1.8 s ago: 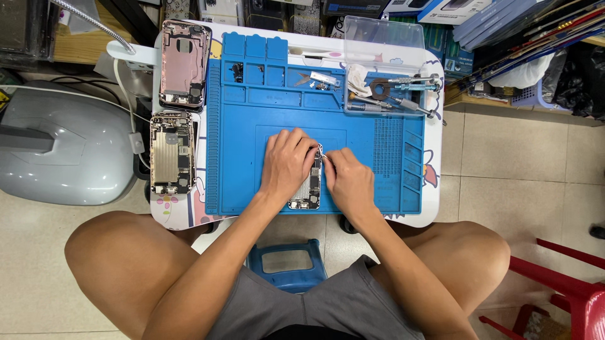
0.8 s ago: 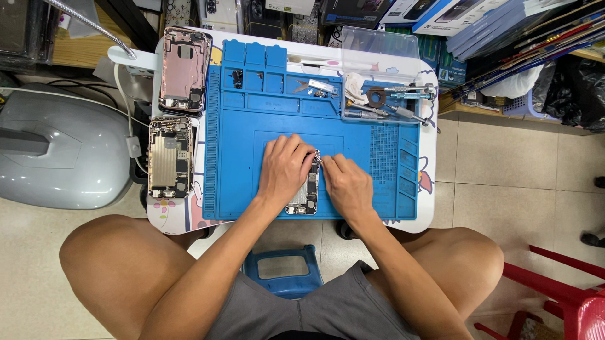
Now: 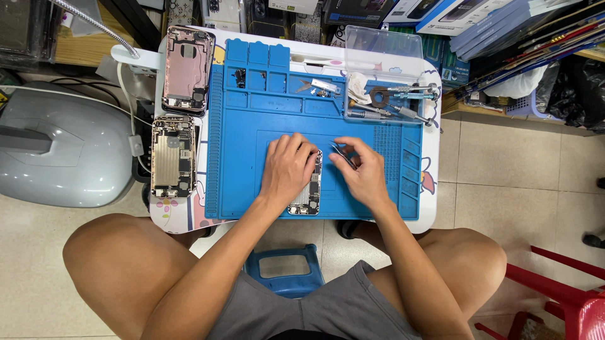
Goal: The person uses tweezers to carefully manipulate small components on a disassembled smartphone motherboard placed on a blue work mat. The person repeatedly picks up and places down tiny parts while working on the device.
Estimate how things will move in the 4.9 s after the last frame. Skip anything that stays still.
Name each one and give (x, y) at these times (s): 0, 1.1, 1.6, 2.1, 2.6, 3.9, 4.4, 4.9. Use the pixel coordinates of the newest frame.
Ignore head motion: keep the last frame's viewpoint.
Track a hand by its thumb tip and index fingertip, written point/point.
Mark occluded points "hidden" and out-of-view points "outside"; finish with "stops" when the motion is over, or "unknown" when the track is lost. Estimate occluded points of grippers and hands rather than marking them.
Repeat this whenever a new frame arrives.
dark metal tweezers: (344, 157) (327, 152) (326, 151) (327, 151) (335, 150) (340, 165) stops
left hand: (316, 153)/(314, 154) (316, 154)/(314, 154) (316, 153)/(314, 153) (315, 153)/(314, 153) (316, 153)/(314, 153) (315, 153)/(313, 154) (316, 159)/(315, 155) (315, 170)/(317, 155)
right hand: (336, 154)/(335, 141) (331, 148)/(330, 148) (331, 149)/(331, 149) (331, 151)/(331, 150) (341, 146)/(332, 148) (326, 158)/(326, 161) stops

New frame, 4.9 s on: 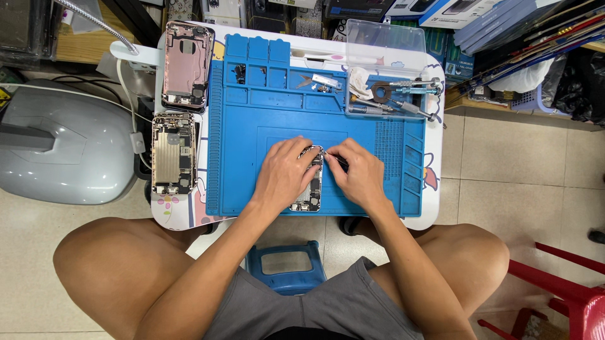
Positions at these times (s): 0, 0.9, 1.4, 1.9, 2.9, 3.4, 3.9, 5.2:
right hand: (327, 156)/(327, 157) (327, 155)/(326, 158) (327, 156)/(327, 157) (326, 155)/(326, 157) (332, 152)/(332, 146) stops

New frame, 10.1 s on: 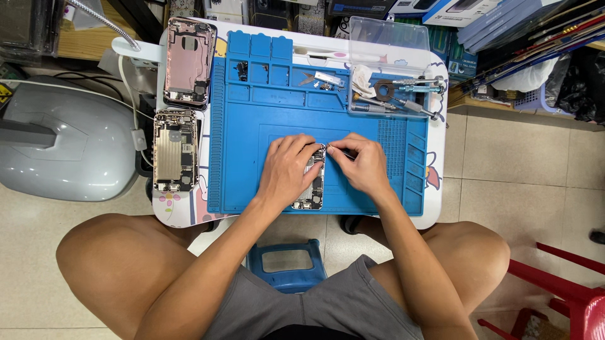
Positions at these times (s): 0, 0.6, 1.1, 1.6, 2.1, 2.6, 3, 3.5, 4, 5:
dark metal tweezers: (348, 153) (346, 153) (348, 153) (347, 153) (347, 153) (347, 153) (348, 153) (335, 161) (337, 160) (342, 160)

